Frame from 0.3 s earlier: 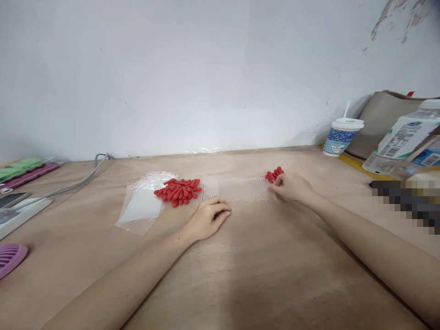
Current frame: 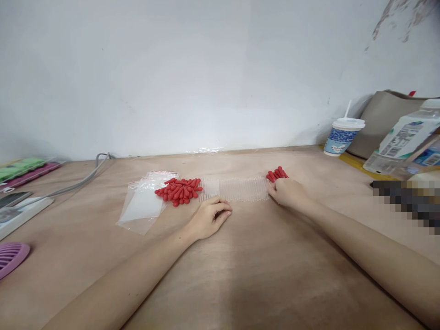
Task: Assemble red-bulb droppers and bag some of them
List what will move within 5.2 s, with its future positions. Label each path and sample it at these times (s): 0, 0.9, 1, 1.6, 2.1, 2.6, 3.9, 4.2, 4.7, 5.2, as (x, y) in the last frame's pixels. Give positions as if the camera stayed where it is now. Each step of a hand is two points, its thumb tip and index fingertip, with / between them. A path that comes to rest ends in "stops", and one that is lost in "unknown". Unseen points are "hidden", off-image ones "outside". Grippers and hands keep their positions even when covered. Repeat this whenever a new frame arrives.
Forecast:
red rubber bulb: hidden hidden hidden (225, 203) (224, 206) (224, 204) (224, 211) (224, 211) (224, 209) (282, 170)
clear glass dropper tube: hidden (246, 193) (246, 192) (247, 190) (242, 202) (240, 205) (240, 210) (238, 211) (237, 208) (291, 181)
left hand: (230, 212)/(235, 213) (193, 191)/(189, 190) (192, 192)/(189, 191) (221, 203)/(227, 196) (230, 208)/(228, 209) (229, 205)/(231, 205) (234, 214)/(235, 213) (233, 214)/(236, 213) (232, 211)/(234, 208) (230, 211)/(234, 203)
right hand: (273, 187)/(276, 195) (253, 197)/(252, 200) (253, 198)/(252, 200) (254, 196)/(247, 193) (249, 204)/(245, 203) (246, 210)/(241, 209) (245, 210)/(243, 214) (242, 210)/(242, 215) (239, 209)/(239, 214) (279, 175)/(284, 182)

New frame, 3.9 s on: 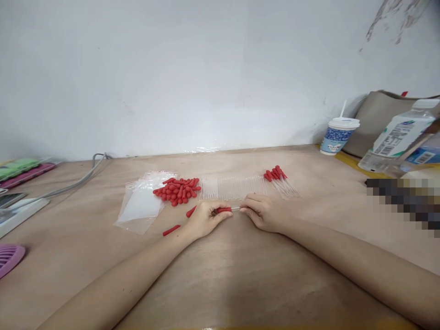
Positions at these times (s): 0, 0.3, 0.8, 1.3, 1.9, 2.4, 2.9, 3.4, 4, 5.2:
red rubber bulb: (223, 210) (223, 210) (223, 208) (279, 169) hidden hidden hidden hidden hidden hidden
clear glass dropper tube: (238, 209) (236, 210) (236, 207) (288, 180) hidden hidden hidden hidden hidden hidden
red rubber bulb: (191, 212) (191, 212) (191, 212) (191, 212) hidden hidden (228, 206) (228, 205) (232, 211) (230, 217)
clear glass dropper tube: hidden hidden hidden hidden hidden hidden (267, 179) (244, 204) (245, 211) (243, 216)
left hand: (232, 213)/(233, 212) (231, 213)/(234, 212) (230, 210)/(232, 207) (228, 210)/(232, 202) (219, 205)/(217, 203) (194, 208)/(190, 211) (232, 208)/(230, 207) (234, 209)/(234, 209) (234, 213)/(236, 217) (238, 218)/(240, 220)
right hand: (243, 208)/(241, 213) (240, 209)/(240, 214) (237, 208)/(237, 212) (277, 174)/(281, 181) (270, 180)/(274, 183) (267, 184)/(268, 185) (264, 182)/(264, 184) (255, 208)/(248, 207) (252, 211)/(248, 215) (244, 215)/(246, 224)

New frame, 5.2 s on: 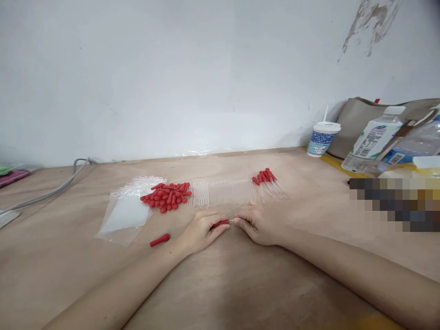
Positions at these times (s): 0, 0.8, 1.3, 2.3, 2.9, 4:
red rubber bulb: (221, 224) (269, 172) hidden hidden hidden hidden
clear glass dropper tube: (234, 221) (277, 182) hidden hidden hidden hidden
red rubber bulb: (160, 240) (160, 240) (160, 240) (160, 240) (158, 242) (214, 211)
clear glass dropper tube: hidden hidden hidden hidden (255, 178) (231, 208)
left hand: (229, 224)/(232, 225) (225, 225)/(219, 228) (225, 225)/(222, 226) (224, 225)/(219, 226) (172, 234)/(167, 228) (213, 212)/(220, 207)
right hand: (235, 220)/(238, 229) (269, 176)/(275, 184) (260, 184)/(271, 192) (256, 188)/(260, 195) (257, 182)/(257, 184) (240, 212)/(235, 212)

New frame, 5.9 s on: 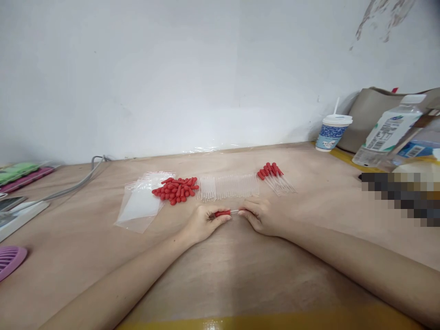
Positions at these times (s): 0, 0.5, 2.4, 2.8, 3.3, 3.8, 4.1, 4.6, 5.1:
clear glass dropper tube: hidden hidden hidden (257, 178) (243, 189) (242, 194) (242, 194) (247, 196) (246, 199)
left hand: (230, 217)/(232, 213) (230, 216)/(233, 212) (226, 212)/(227, 213) (226, 212)/(227, 213) (204, 191)/(199, 194) (188, 186)/(181, 190) (185, 182)/(179, 186) (219, 207)/(220, 206) (231, 210)/(231, 212)
right hand: (241, 211)/(241, 215) (238, 210)/(241, 216) (258, 180)/(260, 182) (259, 178)/(260, 179) (251, 195)/(244, 190) (251, 200)/(245, 197) (252, 200)/(246, 198) (256, 197)/(252, 200) (255, 201)/(250, 200)

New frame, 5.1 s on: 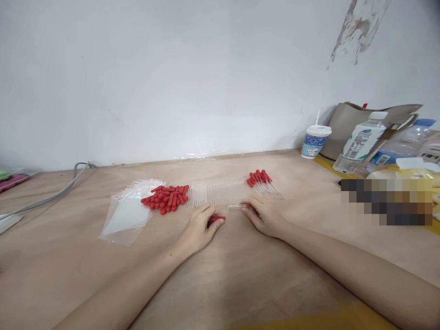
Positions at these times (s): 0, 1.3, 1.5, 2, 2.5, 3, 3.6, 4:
red rubber bulb: (217, 218) (215, 216) (215, 216) (215, 218) (215, 220) (225, 197) (266, 176) hidden
clear glass dropper tube: (237, 207) (230, 215) (230, 214) (230, 216) (229, 218) (239, 202) (273, 186) hidden
left hand: (223, 218)/(223, 220) (222, 220)/(225, 219) (220, 218)/(223, 216) (222, 221)/(224, 222) (222, 222)/(224, 223) (214, 217)/(215, 208) (215, 218)/(217, 217) (214, 217)/(217, 218)
right hand: (246, 209)/(241, 208) (240, 216)/(231, 216) (240, 215)/(235, 217) (236, 216)/(233, 221) (233, 217)/(236, 224) (244, 202)/(241, 206) (264, 183)/(268, 189) (259, 184)/(262, 189)

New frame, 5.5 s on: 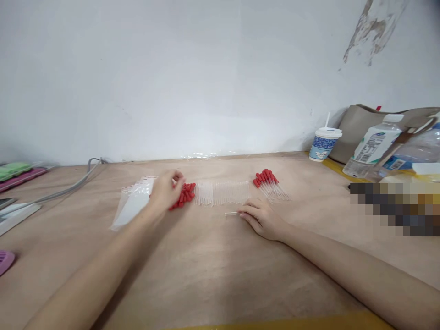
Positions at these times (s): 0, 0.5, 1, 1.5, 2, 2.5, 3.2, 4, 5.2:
red rubber bulb: hidden (162, 183) (210, 201) (216, 210) (219, 215) (218, 216) (218, 218) (217, 216) (271, 176)
clear glass dropper tube: (234, 214) (234, 213) (236, 210) (232, 209) (232, 215) (233, 213) (231, 216) (232, 216) (278, 186)
left hand: (184, 181)/(184, 182) (166, 183)/(167, 183) (213, 205)/(209, 203) (222, 214)/(221, 210) (223, 216)/(226, 218) stops
right hand: (244, 214)/(237, 214) (244, 213)/(238, 214) (245, 212)/(241, 213) (242, 211)/(239, 211) (239, 214)/(234, 216) (240, 213)/(236, 213) (237, 215)/(236, 220) (234, 214)/(239, 223) (267, 179)/(272, 187)

